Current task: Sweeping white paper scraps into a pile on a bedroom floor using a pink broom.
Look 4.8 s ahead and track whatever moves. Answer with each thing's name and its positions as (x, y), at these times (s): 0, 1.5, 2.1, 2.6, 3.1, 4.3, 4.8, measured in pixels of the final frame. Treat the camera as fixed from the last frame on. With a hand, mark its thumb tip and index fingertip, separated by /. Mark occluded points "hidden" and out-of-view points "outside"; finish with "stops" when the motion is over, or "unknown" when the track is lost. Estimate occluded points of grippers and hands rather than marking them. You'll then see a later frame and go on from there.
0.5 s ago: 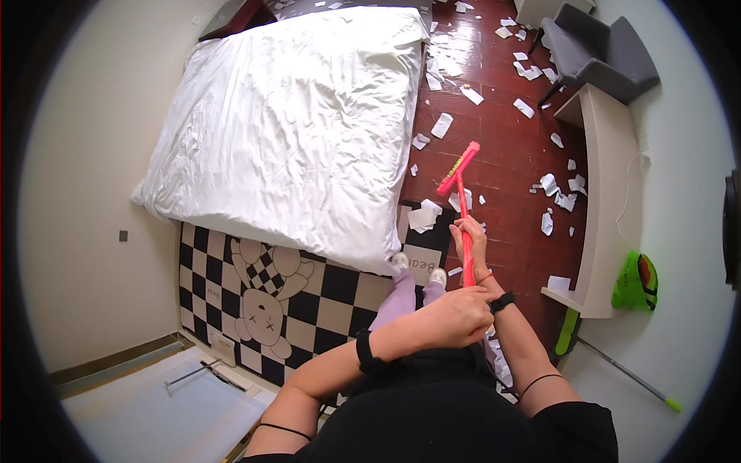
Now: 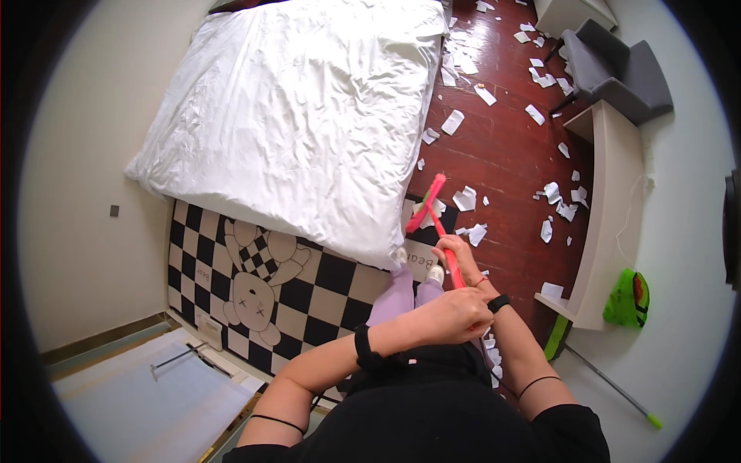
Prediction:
pink broom: (442, 235) (455, 239) (517, 243) (525, 257) (513, 258) (479, 184) (473, 141)
left hand: (483, 328)/(472, 327) (506, 323)/(496, 322) (532, 344)/(523, 341) (532, 332)/(523, 330) (522, 373)/(514, 368) (517, 326)/(498, 313) (544, 193)/(527, 189)
right hand: (435, 250)/(442, 250) (448, 252)/(455, 253) (500, 246)/(503, 253) (504, 260)/(509, 265) (493, 267)/(496, 274) (463, 205)/(467, 211) (458, 162)/(461, 165)

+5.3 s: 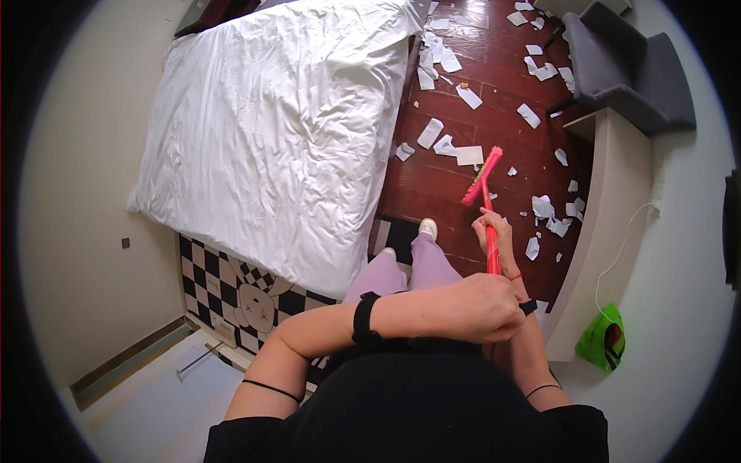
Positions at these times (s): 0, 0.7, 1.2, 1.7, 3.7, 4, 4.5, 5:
pink broom: (490, 220) (512, 205) (422, 120) (487, 91) outside outside outside outside
white paper scraps: (447, 145) (447, 145) (447, 145) (510, 162) hidden hidden hidden hidden
left hand: (510, 330)/(497, 323) (514, 284)/(497, 275) (488, 206)/(471, 200) (504, 124)/(481, 118) outside outside outside outside
right hand: (477, 222)/(482, 227) (495, 213)/(500, 218) (419, 149)/(426, 150) (478, 124)/(485, 125) (487, 7)/(491, 9) outside outside outside

